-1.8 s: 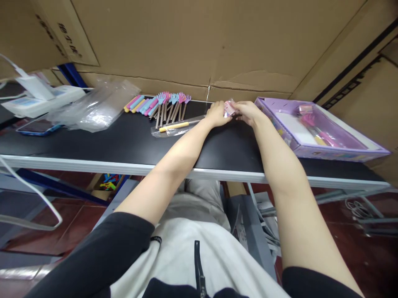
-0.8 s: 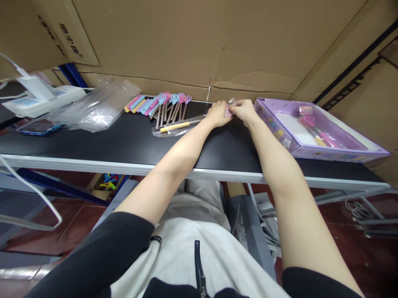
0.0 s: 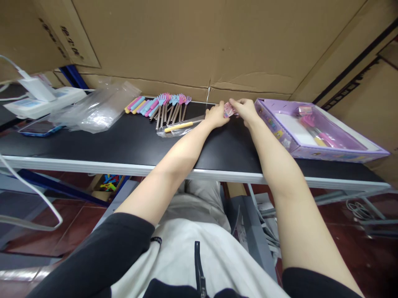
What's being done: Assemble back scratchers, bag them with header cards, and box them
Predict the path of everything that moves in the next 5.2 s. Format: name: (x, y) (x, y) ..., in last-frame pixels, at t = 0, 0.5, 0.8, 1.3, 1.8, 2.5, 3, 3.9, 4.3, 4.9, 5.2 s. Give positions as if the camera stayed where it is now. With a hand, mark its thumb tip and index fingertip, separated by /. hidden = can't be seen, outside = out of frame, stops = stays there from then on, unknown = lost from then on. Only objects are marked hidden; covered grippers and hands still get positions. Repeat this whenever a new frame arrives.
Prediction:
yellow back scratcher in clear bag with pink header card: (196, 123) (196, 122) (200, 121) (215, 116) (187, 75) (170, 77) (168, 81) (238, 79) (286, 106) (323, 126) (322, 129)
left hand: (226, 119)/(227, 107) (228, 120)/(225, 105) (228, 116)/(224, 107) (226, 112)/(223, 110) (174, 65)/(175, 64) (156, 70)/(155, 74) (157, 79)/(156, 79) (181, 82)/(180, 92) (186, 100)/(184, 100) (187, 106)/(185, 105) (177, 112)/(175, 108)
right hand: (225, 101)/(231, 105) (226, 111)/(228, 109) (230, 109)/(232, 109) (238, 99)/(241, 98) (199, 111)/(206, 111) (204, 92)/(211, 99) (201, 95)/(208, 101) (259, 90)/(256, 83) unknown

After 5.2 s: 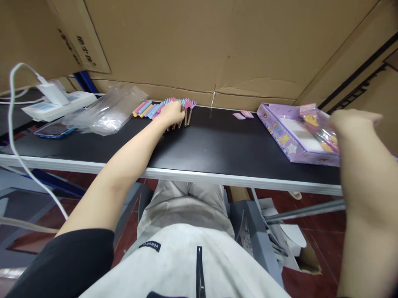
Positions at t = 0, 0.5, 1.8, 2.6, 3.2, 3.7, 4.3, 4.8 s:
pink handle grip: hidden hidden hidden (152, 110) (159, 100) (172, 103) (175, 100) (181, 105)
left hand: (182, 116)/(181, 112) (181, 123)/(182, 120) (188, 107)/(187, 106) (169, 110)/(159, 107) (166, 106)/(154, 98) (167, 107)/(168, 102) (169, 99)/(168, 100) (172, 101)/(174, 101)
right hand: (282, 102)/(296, 105) (205, 129)/(208, 122) (209, 117)/(205, 118) (210, 117)/(205, 118) (210, 118)/(205, 117) (209, 118)/(206, 117) (209, 120)/(205, 119) (214, 118)/(211, 117)

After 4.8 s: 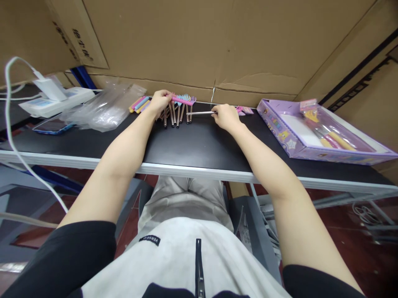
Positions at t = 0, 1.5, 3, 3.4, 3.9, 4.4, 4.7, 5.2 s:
left hand: (172, 97)/(173, 97) (174, 93)/(168, 93) (174, 93)/(167, 94) (175, 93)/(168, 94) (177, 89)/(166, 89) (176, 89)/(165, 89) (176, 88)/(165, 89) (181, 91)/(172, 91)
right hand: (214, 115)/(211, 113) (213, 110)/(211, 108) (211, 115)/(210, 113) (208, 112)/(209, 111) stops

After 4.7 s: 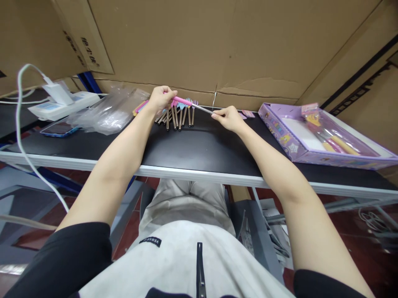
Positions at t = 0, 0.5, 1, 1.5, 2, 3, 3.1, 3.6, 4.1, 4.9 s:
telescopic metal rod with pink claw: (215, 114) (215, 115) (219, 109) (221, 108) (222, 108) (221, 109) (222, 109) (227, 107) stops
pink handle grip: (180, 100) (186, 102) (179, 98) (178, 103) (190, 107) (189, 105) (191, 106) (199, 106) (199, 107) (211, 114)
left hand: (178, 92)/(168, 94) (183, 95)/(175, 96) (175, 86)/(168, 93) (168, 68)/(174, 78) (181, 68)/(188, 73) (178, 69)/(182, 68) (183, 74)/(187, 74) (198, 104)/(191, 112) (193, 105)/(185, 110) (209, 114)/(197, 123)
right hand: (208, 117)/(211, 119) (206, 116)/(209, 118) (212, 111)/(214, 115) (216, 109)/(219, 117) (216, 110)/(217, 117) (215, 110)/(214, 115) (217, 110)/(215, 115) (225, 108)/(222, 112) (224, 109)/(221, 112) (223, 109)/(218, 111)

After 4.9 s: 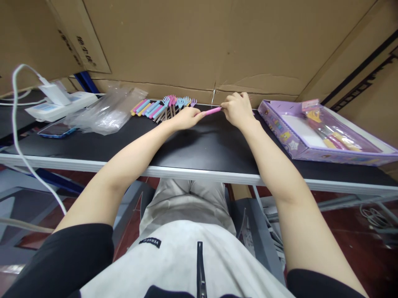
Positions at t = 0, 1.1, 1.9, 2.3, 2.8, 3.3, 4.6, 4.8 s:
telescopic metal rod with pink claw: (226, 106) (214, 113) (214, 113) (214, 113) (214, 113) (218, 123) (213, 109) (215, 108)
pink handle grip: (210, 112) (214, 127) (214, 127) (214, 127) (214, 127) (203, 124) (187, 107) (187, 109)
left hand: (208, 113)/(195, 121) (206, 126)/(205, 129) (196, 115)/(193, 120) (197, 115)/(193, 120) (197, 114)/(193, 119) (198, 115)/(196, 120) (192, 110)/(192, 111) (195, 111)/(194, 113)
right hand: (222, 107)/(217, 109) (221, 119)/(218, 110) (225, 115)/(220, 117) (222, 112)/(219, 113) (222, 111)/(216, 94) (213, 125)/(211, 124) (214, 110)/(213, 110) (213, 111)/(216, 109)

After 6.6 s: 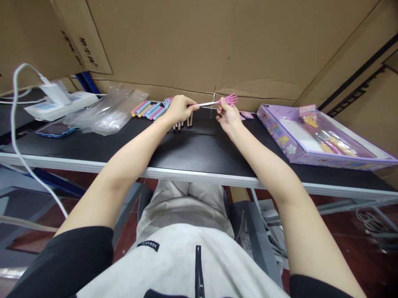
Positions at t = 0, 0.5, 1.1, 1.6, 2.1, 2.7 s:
telescopic metal rod with pink claw: (218, 102) (220, 94) (219, 99) (229, 91) (220, 100) (208, 93)
pink handle grip: (188, 108) (160, 96) (187, 104) (162, 90) (191, 113) (192, 124)
left hand: (195, 106)/(194, 109) (172, 95)/(172, 98) (197, 104)/(196, 109) (175, 88)/(173, 94) (200, 113)/(198, 117) (201, 111)/(196, 116)
right hand: (221, 87)/(221, 102) (249, 82)/(248, 96) (222, 85)/(219, 100) (275, 76)/(268, 92) (216, 80)/(222, 100) (205, 117)/(212, 120)

